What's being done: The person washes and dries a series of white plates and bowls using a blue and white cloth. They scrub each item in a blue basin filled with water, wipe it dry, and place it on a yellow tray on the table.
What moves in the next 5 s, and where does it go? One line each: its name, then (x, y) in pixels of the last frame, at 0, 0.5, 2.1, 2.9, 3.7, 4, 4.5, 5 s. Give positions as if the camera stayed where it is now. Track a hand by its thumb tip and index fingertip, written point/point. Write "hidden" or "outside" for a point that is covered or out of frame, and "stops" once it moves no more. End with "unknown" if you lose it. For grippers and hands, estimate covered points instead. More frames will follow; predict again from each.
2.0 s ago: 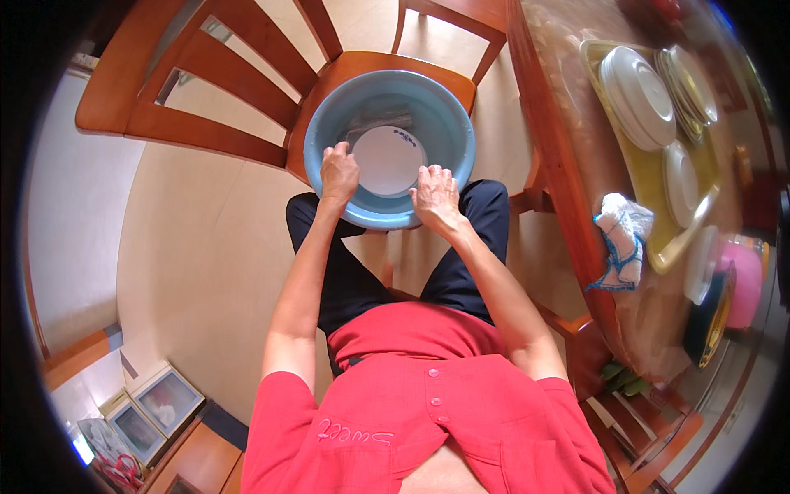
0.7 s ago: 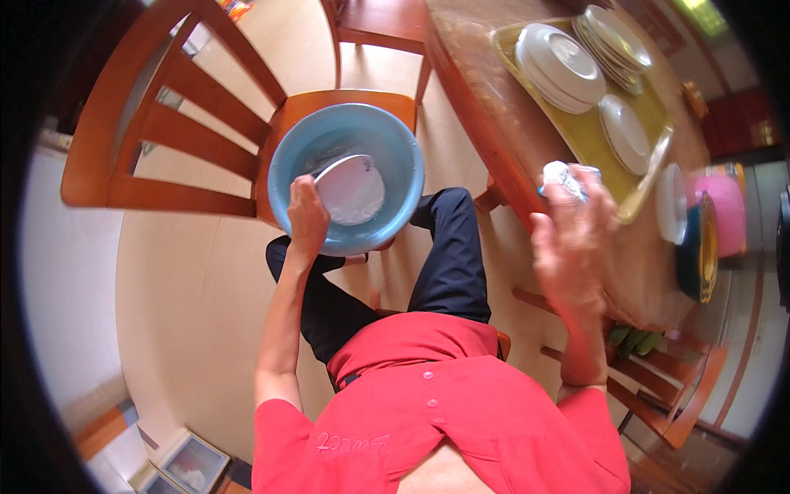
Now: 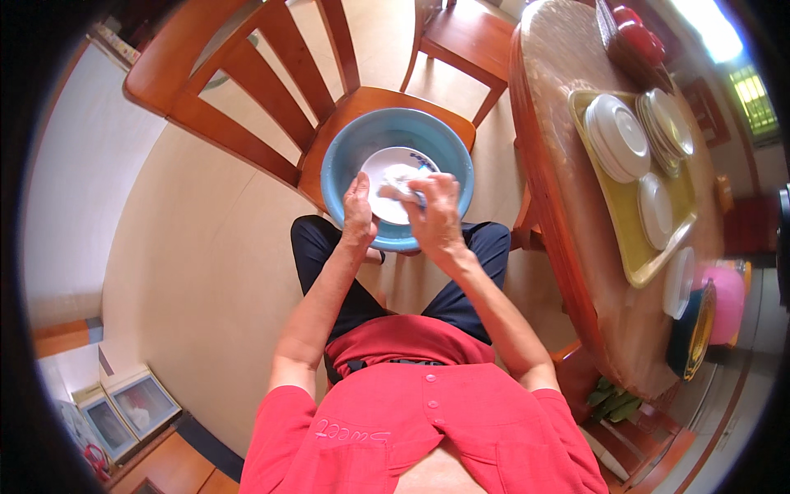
white plate with blue floral mark: (397, 184) (382, 187) (390, 170) (410, 174) (415, 175) (399, 188) (392, 184) (385, 172)
white cloth with blue trim: (402, 184) (383, 174) (376, 190) (442, 161) (372, 194) (415, 129) (405, 133) (430, 150)
left hand: (362, 172)/(377, 169) (344, 168)/(362, 164) (336, 158)/(364, 157) (418, 222)/(405, 175) (397, 194)/(395, 172) (404, 205)/(397, 172) (386, 194)/(379, 165) (370, 176)/(365, 157)
right hand: (407, 198)/(413, 183) (385, 174)/(379, 151) (375, 193)/(372, 180) (443, 177)/(449, 149) (371, 202)/(372, 164) (413, 138)/(410, 125) (402, 153)/(394, 138) (424, 150)/(424, 133)

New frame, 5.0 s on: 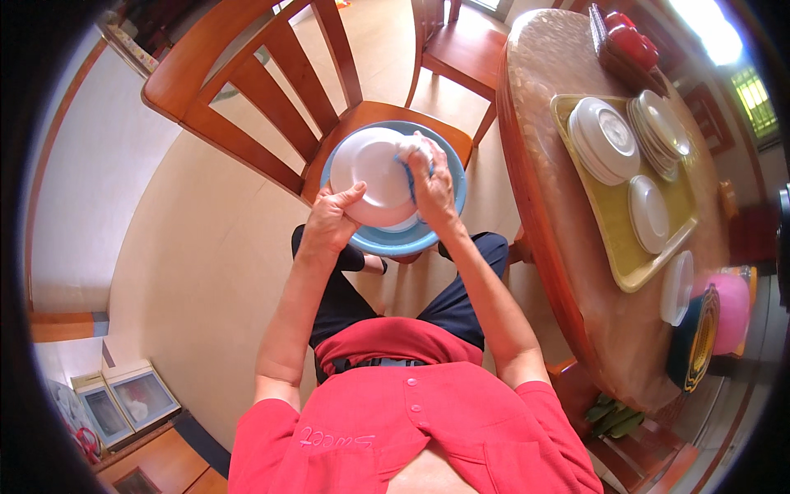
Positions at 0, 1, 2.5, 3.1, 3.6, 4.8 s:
white plate with blue floral mark: (377, 177) (393, 200) (393, 201) (394, 202) (405, 194) (395, 223)
white cloth with blue trim: (416, 156) (379, 155) (450, 175) (395, 195) (383, 171) (400, 183)
left hand: (361, 179)/(359, 163) (401, 232)/(403, 198) (349, 189)/(369, 181) (351, 190)/(381, 180) (350, 183)/(379, 176) (372, 193)/(382, 188)
right hand: (412, 156)/(416, 142) (377, 167)/(375, 150) (438, 172)/(437, 164) (380, 224)/(396, 164) (377, 213)/(371, 191) (393, 197)/(390, 170)

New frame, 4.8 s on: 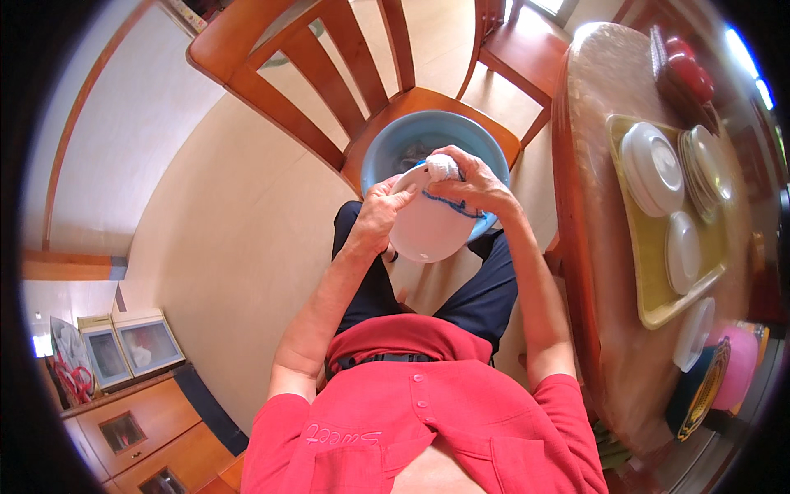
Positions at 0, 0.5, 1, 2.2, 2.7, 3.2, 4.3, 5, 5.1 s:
white plate with blue floral mark: (432, 216) (426, 174) (431, 213) (427, 191) (428, 199) (440, 203) (411, 191) (424, 201) (438, 189)
white cloth with blue trim: (443, 177) (441, 211) (458, 183) (418, 204) (465, 193) (490, 182) (432, 165) (460, 176) (471, 185)
left hand: (414, 182)/(424, 178) (403, 170)/(401, 157) (421, 178)/(430, 175) (391, 170)/(408, 170) (401, 181)/(407, 176) (428, 231)/(446, 213) (413, 213)/(409, 175) (427, 206)/(432, 172) (442, 211)/(441, 169)
right hand: (434, 190)/(434, 161) (444, 193)/(449, 184) (445, 192)/(449, 172) (404, 233)/(409, 196) (454, 196)/(465, 171) (489, 177)/(480, 170) (427, 180)/(434, 146) (466, 157)/(456, 156) (478, 160)/(459, 162)

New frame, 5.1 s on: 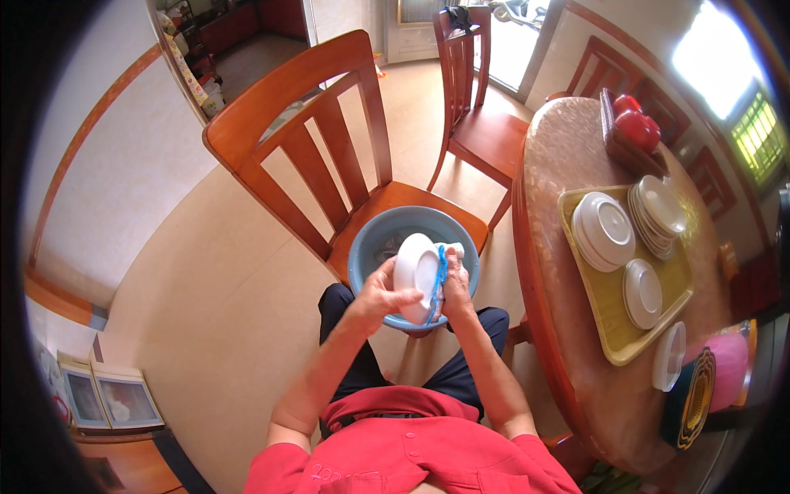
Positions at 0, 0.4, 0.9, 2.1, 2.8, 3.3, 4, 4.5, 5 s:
white plate with blue floral mark: (417, 278) (404, 278) (403, 284) (418, 300) (403, 297) (404, 325) (410, 295) (402, 326) (410, 307)
white cloth with blue trim: (446, 272) (422, 261) (417, 252) (441, 267) (422, 274) (398, 294) (438, 307) (430, 300) (446, 304)
left hand: (423, 296)/(420, 261) (418, 304)/(417, 280) (405, 304)/(406, 281) (389, 277)/(409, 275) (389, 298)/(393, 280) (386, 318)/(400, 299) (395, 298)/(389, 276) (389, 296)/(397, 295) (382, 287)/(389, 284)
right hand: (450, 249)/(434, 252) (420, 275)/(418, 249) (413, 265)/(412, 248) (426, 281)/(440, 254) (414, 286)/(429, 255) (399, 307)/(393, 278) (430, 292)/(430, 287) (419, 303)/(419, 287) (433, 294)/(433, 281)

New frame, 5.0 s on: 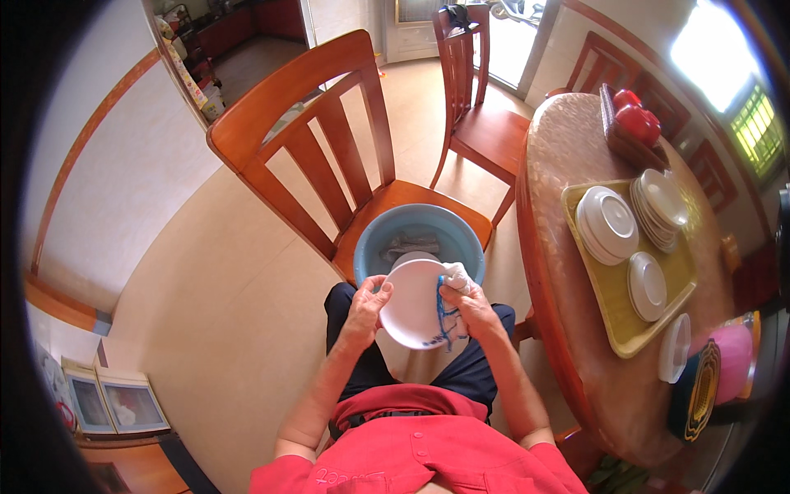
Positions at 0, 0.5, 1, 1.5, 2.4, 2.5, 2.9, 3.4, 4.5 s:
white plate with blue floral mark: (417, 304) (408, 292) (420, 307) (406, 294) (410, 299) (419, 299) (416, 293) (435, 308) (580, 289)
white cloth with blue trim: (453, 300) (439, 305) (453, 288) (436, 307) (444, 306) (453, 299) (448, 302) (471, 303) (586, 341)
left hand: (389, 284)/(396, 281) (378, 278)/(387, 276) (402, 279)/(410, 278) (376, 281)/(385, 283) (376, 286)/(383, 285) (385, 281)/(393, 283) (386, 276)/(392, 277) (404, 320)/(409, 294) (560, 287)/(560, 264)
right hand: (440, 290)/(440, 277) (435, 295)/(436, 287) (441, 283)/(439, 270) (436, 293)/(435, 286) (438, 296)/(438, 290) (444, 291)/(443, 284) (442, 292)/(443, 285) (463, 296)/(459, 291) (572, 347)/(605, 306)

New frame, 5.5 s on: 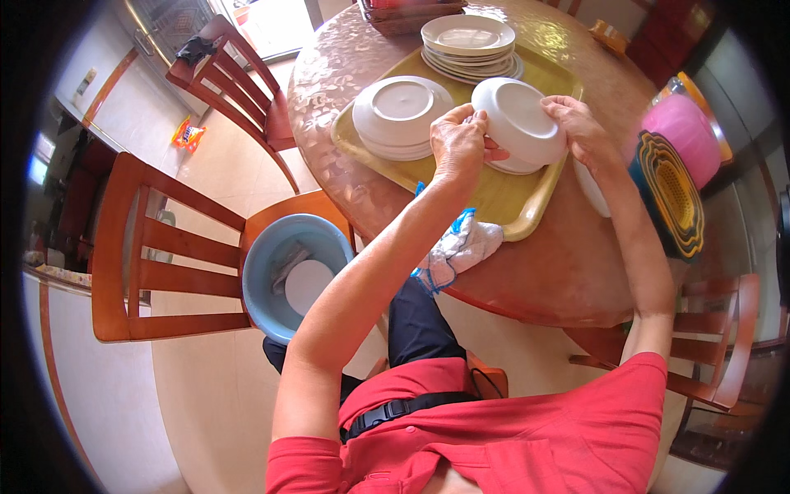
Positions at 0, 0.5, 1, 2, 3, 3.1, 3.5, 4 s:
white plate with blue floral mark: (520, 120) (511, 130) (507, 133) (508, 135) (470, 143) stops
left hand: (484, 113)/(484, 110) (481, 138)/(483, 135) (483, 150)/(474, 147) (491, 152)/(476, 144) (309, 299)/(298, 299) (310, 298)/(300, 297) (303, 302)/(296, 297) (302, 293)/(293, 291)
right hand: (543, 100)/(540, 102) (529, 108)/(530, 110) (526, 111)/(527, 111) (531, 115)/(536, 109) (337, 316)/(326, 301) (331, 313)/(327, 301) (335, 293)/(342, 276) (332, 312)/(318, 291)

